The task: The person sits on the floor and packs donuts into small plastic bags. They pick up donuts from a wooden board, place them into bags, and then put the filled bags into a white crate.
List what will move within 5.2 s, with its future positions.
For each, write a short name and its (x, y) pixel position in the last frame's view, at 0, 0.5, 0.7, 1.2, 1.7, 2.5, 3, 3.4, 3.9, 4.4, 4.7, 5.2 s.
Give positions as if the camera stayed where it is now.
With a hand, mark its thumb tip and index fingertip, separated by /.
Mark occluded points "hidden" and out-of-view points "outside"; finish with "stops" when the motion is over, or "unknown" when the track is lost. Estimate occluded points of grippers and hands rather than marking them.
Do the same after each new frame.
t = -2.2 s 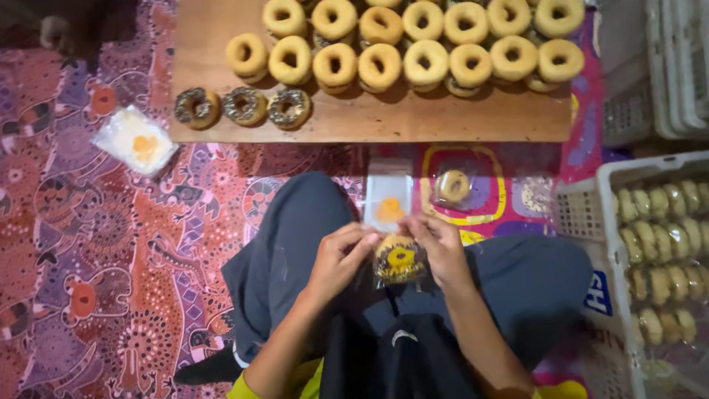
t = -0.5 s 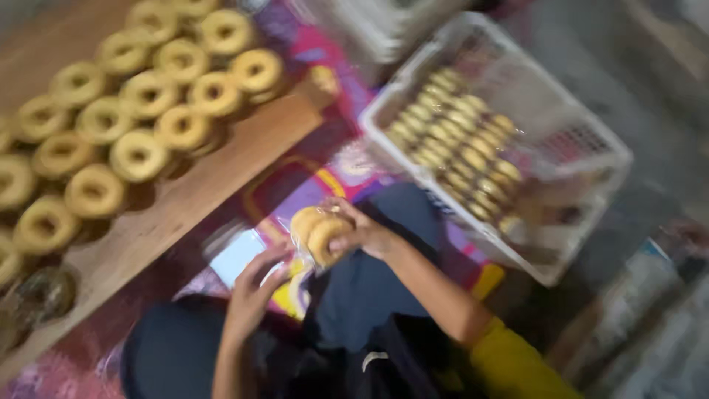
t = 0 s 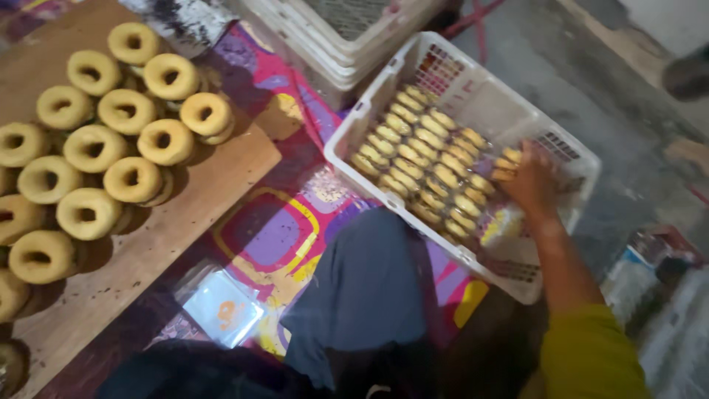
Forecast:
bagged sprinkle donut: (510, 167) (499, 155) hidden hidden hidden hidden hidden hidden hidden hidden hidden hidden
stack of bagged donuts: (508, 160) (495, 148) hidden hidden hidden hidden hidden hidden hidden hidden hidden hidden
chocolate sprinkle donut: (7, 366) (7, 366) (7, 366) (7, 366) (7, 366) outside outside (129, 376) outside outside outside outside
clear plastic bag with yellow logo: hidden hidden hidden (236, 319) (185, 343) outside outside (109, 389) outside outside outside outside
right hand: (493, 174)/(524, 136) (505, 171)/(516, 148) (502, 148)/(513, 129) (208, 312)/(205, 303) (167, 335)/(163, 319) outside outside/(35, 381) outside/(120, 356) outside outside (286, 345)/(249, 328) outside

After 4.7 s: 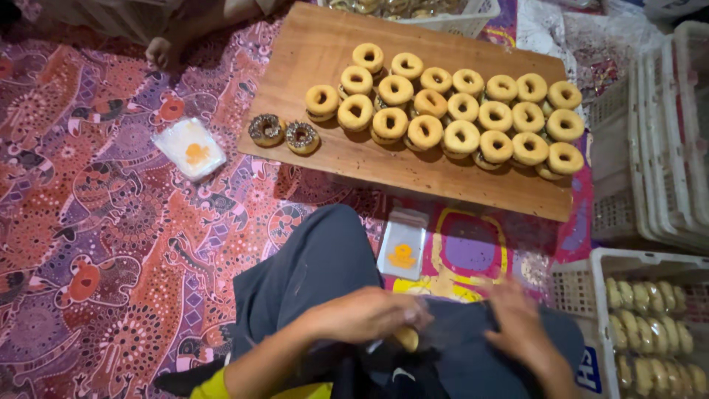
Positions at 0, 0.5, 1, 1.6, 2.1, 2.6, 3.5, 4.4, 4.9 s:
chocolate sprinkle donut: (405, 336) (394, 315) (330, 263) (464, 251) (458, 249) stops
chocolate sprinkle donut: (495, 146) (495, 146) (495, 146) (495, 146) (495, 146) (495, 146) (440, 276) (447, 267) (465, 331)
clear plastic bag with yellow logo: (405, 331) (394, 311) (330, 267) (464, 251) (458, 249) stops
clear plastic bag with yellow logo: (403, 246) (403, 246) (403, 246) (403, 246) (414, 238) (379, 189) (444, 241) (468, 232) (485, 313)
left hand: (416, 321)/(427, 322) (382, 266)/(395, 262) (313, 278)/(310, 276) (399, 254)/(393, 226) (394, 252)/(391, 216) (350, 195)/(369, 194) (439, 249)/(429, 216) (426, 239)/(435, 248) (456, 293)/(468, 297)
right hand: (485, 311)/(484, 274) (403, 282)/(401, 282) (353, 266)/(350, 269) (461, 246)/(474, 239) (400, 236)/(406, 233) (485, 162)/(492, 148) (464, 285)/(450, 264) (466, 232)/(462, 238) (487, 300)/(481, 279)

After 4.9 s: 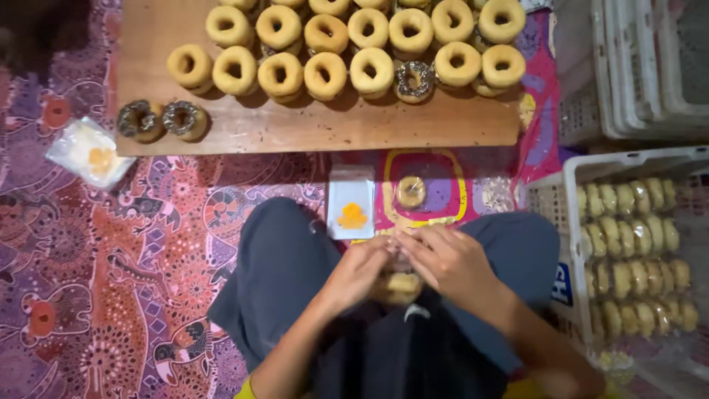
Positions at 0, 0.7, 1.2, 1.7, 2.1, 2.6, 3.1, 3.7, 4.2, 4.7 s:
chocolate sprinkle donut: (399, 286) (404, 331) (339, 284) (308, 262) (415, 193) stops
chocolate sprinkle donut: (458, 63) (458, 63) (458, 63) (458, 63) (458, 63) (458, 63) (458, 63) (445, 67) (402, 239) (402, 228)
clear plastic bag with yellow logo: (398, 277) (404, 328) (338, 281) (308, 265) (414, 193) stops
clear plastic bag with yellow logo: (351, 206) (351, 206) (351, 206) (351, 206) (351, 206) (354, 211) (347, 202) (342, 173) (390, 206) (404, 227)
left hand: (388, 248)/(403, 248) (400, 326)/(414, 316) (305, 269)/(310, 265) (299, 283)/(289, 268) (340, 213)/(330, 186) (347, 216)/(332, 184) (334, 191)/(306, 167) (309, 169)/(335, 156) (375, 189)/(391, 171) (411, 235)/(404, 212)
right hand: (412, 254)/(402, 234) (427, 320)/(420, 278) (351, 252)/(341, 256) (331, 261)/(333, 250) (414, 192)/(428, 186) (343, 195)/(345, 186) (346, 200)/(348, 192) (439, 92)/(446, 80) (429, 233)/(409, 216) (429, 251)/(447, 225)

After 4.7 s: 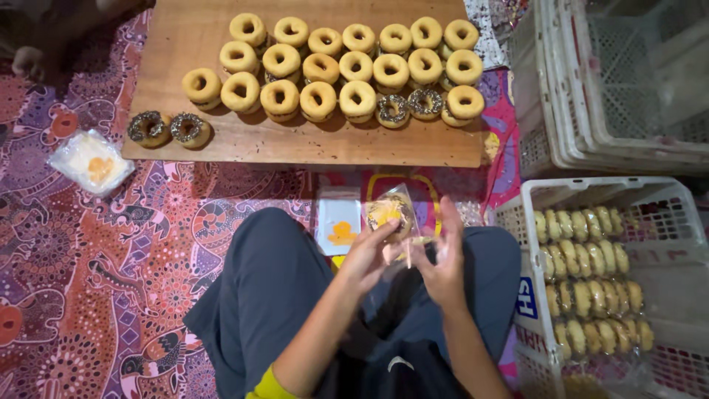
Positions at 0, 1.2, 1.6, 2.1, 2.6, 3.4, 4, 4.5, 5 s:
chocolate sprinkle donut: (399, 204) (399, 204) (399, 204) (399, 204) (399, 204) (501, 269) hidden hidden hidden
chocolate sprinkle donut: (390, 218) hidden (341, 288) (283, 261) (364, 228) (495, 287) (572, 376) (567, 371) hidden
clear plastic bag with yellow logo: (399, 204) (399, 204) (399, 204) (399, 204) (399, 204) (501, 269) hidden hidden hidden
clear plastic bag with yellow logo: (391, 219) hidden (341, 282) (282, 262) (364, 229) (498, 286) (572, 376) (567, 371) hidden
left hand: (397, 226)/(392, 209) (369, 308)/(386, 304) (312, 260)/(319, 260) (261, 271)/(261, 273) (345, 233)/(341, 225) (368, 256)/(379, 239) (330, 248)/(339, 230) (324, 250)/(331, 235) (340, 234)/(329, 204)
right hand: (414, 236)/(430, 212) (377, 326)/(372, 300) (354, 259)/(341, 263) (311, 269)/(309, 266) (377, 235)/(377, 230) (500, 298)/(531, 255) (562, 377)/(615, 358) (562, 381)/(601, 356) (430, 238)/(433, 227)

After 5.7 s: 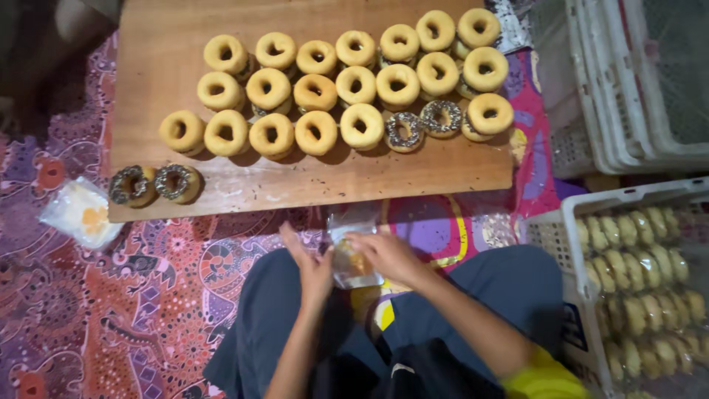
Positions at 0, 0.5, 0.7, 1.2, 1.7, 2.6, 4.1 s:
chocolate sprinkle donut: (489, 113) (485, 112) (468, 122) (403, 281) (418, 302) (410, 290) (367, 384)
clear plastic bag with yellow logo: (353, 255) (340, 239) (346, 234) (374, 245) (363, 253) (399, 276) (367, 378)
left hand: (337, 250)/(302, 226) (315, 232)/(338, 221) (324, 230)/(345, 221) (381, 256)/(379, 234) (350, 255)/(365, 237) (405, 283)/(397, 251) (335, 350)/(347, 345)
right hand: (356, 252)/(350, 241) (480, 133)/(487, 112) (466, 146)/(473, 132) (430, 279)/(408, 265) (447, 316)/(422, 280) (426, 317)/(437, 267) (363, 351)/(358, 349)

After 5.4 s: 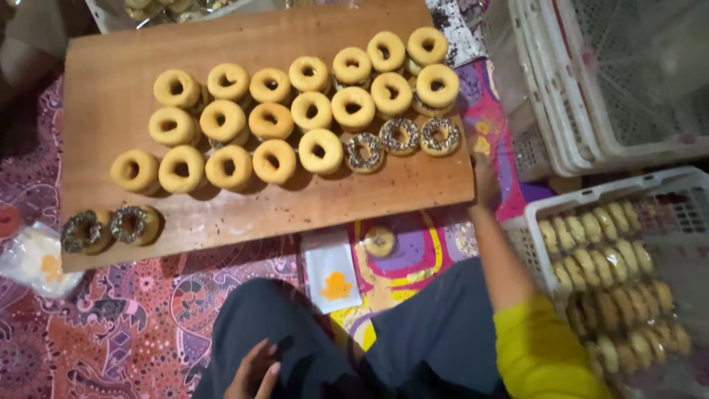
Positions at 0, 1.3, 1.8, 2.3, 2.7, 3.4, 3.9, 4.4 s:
chocolate sprinkle donut: (320, 151) (320, 151) (320, 151) (320, 151) (320, 151) (356, 300) (373, 302) (375, 298)
clear plastic bag with yellow logo: hidden (389, 315) (367, 338) (364, 348) (270, 278) (299, 264) (321, 285) (339, 280)
left hand: (278, 362)/(265, 338) (365, 289)/(361, 277) (353, 303)/(368, 299) (350, 285)/(363, 280) (252, 270)/(275, 256) (272, 251)/(297, 241) (327, 290)/(303, 254) (348, 313)/(308, 258)
right hand: (462, 158)/(467, 152) (433, 315)/(428, 307) (374, 323)/(383, 283) (400, 307)/(383, 312) (328, 295)/(327, 277) (380, 288)/(351, 276) (392, 302)/(374, 283) (393, 301)/(374, 278)

